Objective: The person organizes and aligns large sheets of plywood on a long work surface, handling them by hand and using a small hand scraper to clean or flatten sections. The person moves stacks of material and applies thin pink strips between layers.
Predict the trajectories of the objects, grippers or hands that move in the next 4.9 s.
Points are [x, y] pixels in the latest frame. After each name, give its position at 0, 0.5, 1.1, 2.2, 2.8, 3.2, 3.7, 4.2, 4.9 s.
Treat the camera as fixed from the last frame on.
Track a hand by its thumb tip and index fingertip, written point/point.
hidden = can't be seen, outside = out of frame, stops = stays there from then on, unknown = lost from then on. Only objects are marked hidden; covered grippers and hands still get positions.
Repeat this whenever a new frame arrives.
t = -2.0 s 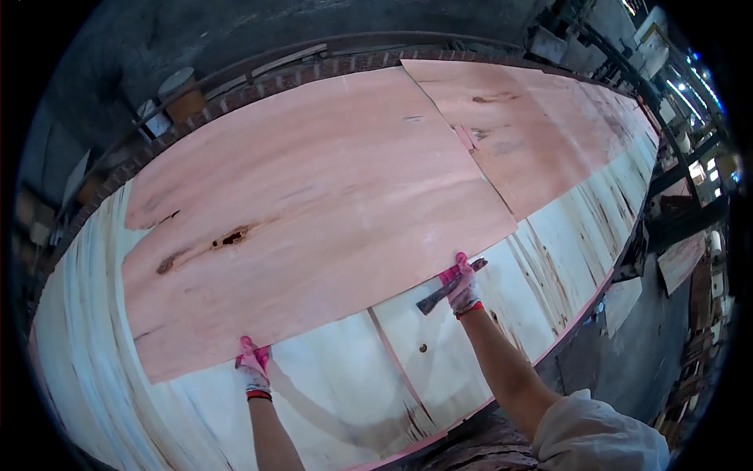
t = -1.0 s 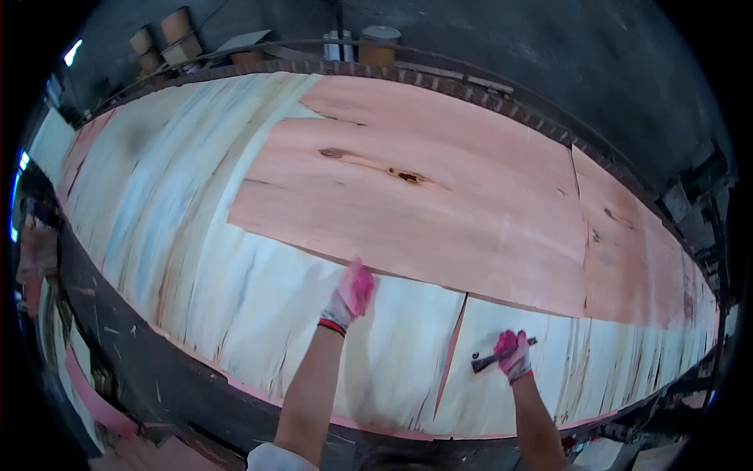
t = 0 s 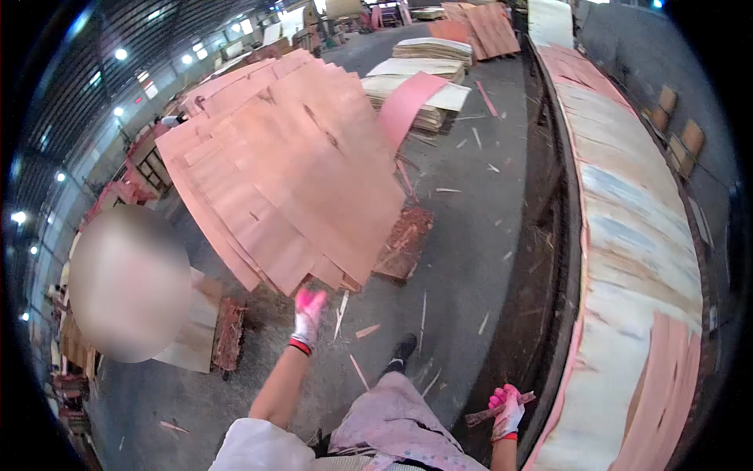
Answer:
metal hand scraper: [500, 409] [497, 340] hidden [405, 181] [420, 107] [487, 90] [648, 151] [661, 222] [643, 244]
large pink veneer sheet with long brown streak: [315, 171] [315, 171] [297, 168] [391, 125] [358, 122] [448, 136] [636, 99] [682, 195] [670, 233]
left hand: [320, 295]/[307, 288] [200, 137]/[207, 144] [263, 199]/[260, 201] [408, 156]/[404, 159] [335, 187]/[352, 200] [407, 86]/[418, 97] [574, 100]/[580, 134] [632, 145]/[635, 158] [637, 172]/[636, 178]
right hand: [513, 388]/[508, 387] [499, 320]/[494, 325] [472, 253]/[470, 257] [404, 177]/[403, 174] [419, 111]/[418, 95] [484, 90]/[486, 83] [663, 152]/[667, 155] [674, 225]/[674, 229] [653, 247]/[651, 251]

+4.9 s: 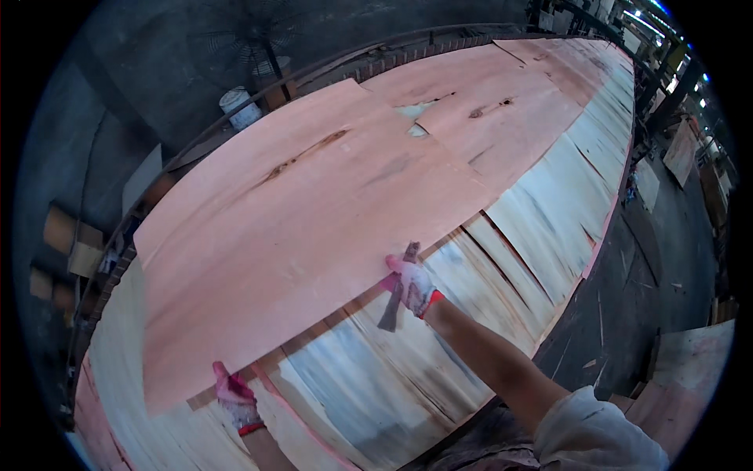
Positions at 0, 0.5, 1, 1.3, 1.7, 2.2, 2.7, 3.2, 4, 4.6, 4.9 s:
metal hand scraper: [400, 286] [397, 300] [409, 292] [405, 299] [416, 287] [409, 301] [437, 399] [480, 405] outside outside outside
large pink veneer sheet with long brown streak: [300, 230] [300, 241] [304, 240] [298, 243] [293, 238] [294, 234] [303, 231] [671, 318] stops
left hand: [215, 370]/[227, 365] [234, 389]/[248, 385] [235, 380]/[244, 375] [253, 375]/[262, 369] [253, 377]/[263, 379] [282, 375]/[288, 377] [301, 347]/[303, 345] [393, 408]/[387, 399] [494, 422]/[497, 413] outside outside
right hand: [388, 260]/[385, 261] [377, 281]/[378, 282] [397, 266]/[396, 263] [391, 273]/[391, 274] [405, 261]/[404, 262] [394, 275]/[395, 283] [426, 409]/[428, 413] [480, 415]/[477, 410] outside outside outside

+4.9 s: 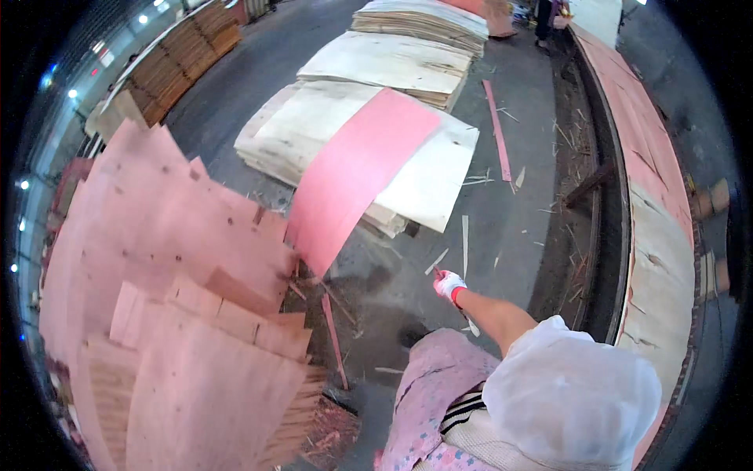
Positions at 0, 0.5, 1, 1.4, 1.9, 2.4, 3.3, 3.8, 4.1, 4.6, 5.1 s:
metal hand scraper: [453, 297] [461, 290] [439, 197] [419, 171] [419, 168] [381, 166] [212, 174] [182, 141] [135, 154] [209, 296] [272, 385]
narrow bright pink veneer sheet: [351, 171] [351, 171] [351, 171] [351, 171] [363, 182] [332, 132] [255, 177] [225, 158] [195, 197] [167, 288] hidden
long thin pink veneer strip: hidden hidden hidden hidden hidden hidden hidden [303, 378] [404, 439] [309, 430] outside
left hand: [371, 441]/[377, 441] [311, 382]/[317, 385] [313, 339]/[316, 337] [342, 252]/[341, 256] [347, 225]/[334, 226] [340, 99]/[309, 92] [223, 225]/[230, 212] [294, 448]/[290, 444] outside outside/[335, 470] outside
right hand: [436, 282]/[436, 278] [450, 268]/[450, 270] [430, 178]/[431, 183] [412, 156]/[413, 161] [416, 152]/[415, 158] [360, 161]/[361, 153] [222, 175]/[203, 170] [190, 149]/[179, 141] [137, 159]/[129, 147] [214, 309]/[208, 311] [279, 391]/[275, 394]

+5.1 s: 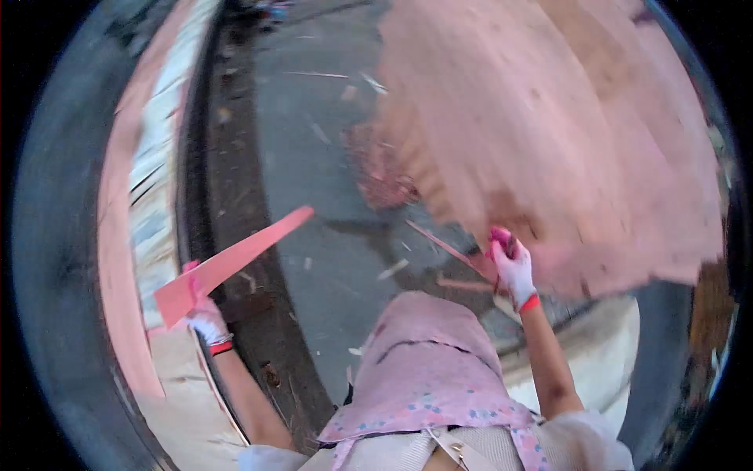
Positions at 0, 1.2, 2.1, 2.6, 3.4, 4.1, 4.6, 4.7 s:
metal hand scraper: [508, 245] [147, 221] [173, 223] [134, 185] [116, 176] [112, 174] [109, 173] [117, 173]
long thin pink veneer strip: [229, 261] [149, 248] [179, 268] [160, 230] [155, 202] [150, 203] [154, 206] [153, 208]
left hand: [183, 305]/[184, 273] [148, 269]/[154, 272] [170, 258]/[178, 267] [156, 237]/[162, 242] [152, 205]/[155, 205] [146, 208]/[151, 207] stops
right hand: [499, 245]/[497, 234] [140, 221]/[149, 224] [169, 226]/[176, 223] [127, 196]/[132, 195] [116, 182]/[116, 181] [98, 193]/[92, 195] [104, 177]/[103, 183] [112, 178]/[114, 184]

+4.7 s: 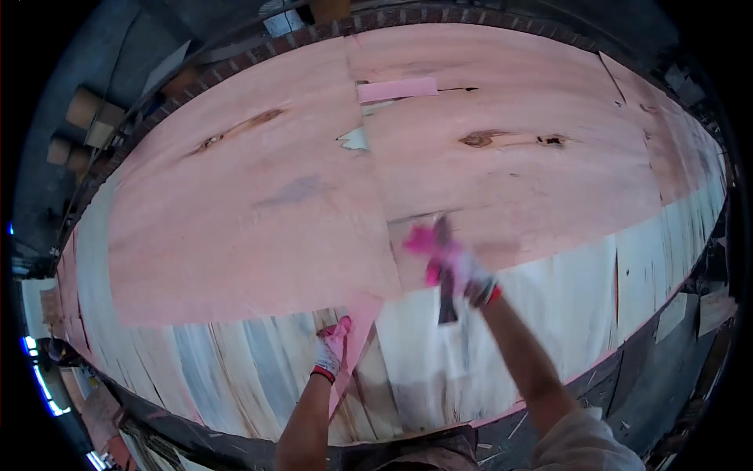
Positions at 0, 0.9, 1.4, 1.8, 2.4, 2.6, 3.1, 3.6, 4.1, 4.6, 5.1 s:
metal hand scraper: [445, 268] [345, 390] [357, 428] [370, 410] [401, 361] [329, 385] [431, 193] [408, 203] [355, 443] outside [223, 455]
long thin pink veneer strip: [347, 356] [287, 429] [286, 427] [301, 427] [314, 395] [308, 407] [315, 417] [308, 423] [300, 440] outside outside
small square pink veneer patch: hidden hidden hidden hidden hidden hidden [389, 132] [348, 151] stops
left hand: [348, 322]/[349, 330] [307, 415]/[302, 408] [305, 407]/[301, 403] [320, 410]/[311, 404] [314, 375]/[308, 369] [305, 380]/[299, 375] [314, 399]/[313, 395] [308, 392]/[319, 391] [322, 404]/[319, 396] outside outside
right hand: [435, 249]/[426, 228] [340, 401]/[352, 394] [345, 424]/[354, 419] [330, 416]/[331, 404] [377, 363]/[379, 328] [332, 396]/[328, 364] [385, 174]/[381, 144] [407, 160]/[391, 152] [335, 433]/[334, 429] outside/[277, 462] [225, 463]/[227, 455]

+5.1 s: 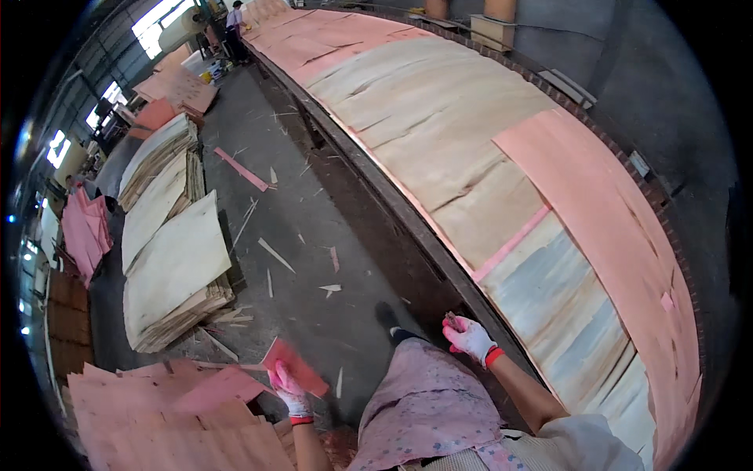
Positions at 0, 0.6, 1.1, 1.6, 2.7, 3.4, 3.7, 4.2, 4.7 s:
metal hand scraper: [453, 323] [298, 225] [260, 209] [247, 251] [187, 169] [226, 145] [249, 134] [265, 59] [279, 91]
long thin pink veneer strip: [288, 367] [238, 361] [244, 382] hidden hidden hidden hidden hidden hidden
large white veneer sheet: [177, 271] [177, 271] [177, 271] [177, 271] [179, 235] [183, 198] [199, 132] [218, 67] [287, 46]
left hand: [279, 366]/[281, 359] [253, 359]/[248, 356] [219, 388]/[225, 388] [217, 399]/[223, 409] [143, 255]/[148, 255] [134, 164]/[143, 163] [176, 82]/[177, 83] [188, 59]/[184, 53] [250, 72]/[257, 75]
right hand: [444, 331]/[443, 326] [292, 230]/[295, 226] [249, 212]/[256, 215] [232, 255]/[242, 254] [183, 173]/[185, 177] [220, 154]/[220, 162] [244, 128]/[242, 135] [269, 47]/[270, 50] [282, 87]/[284, 88]

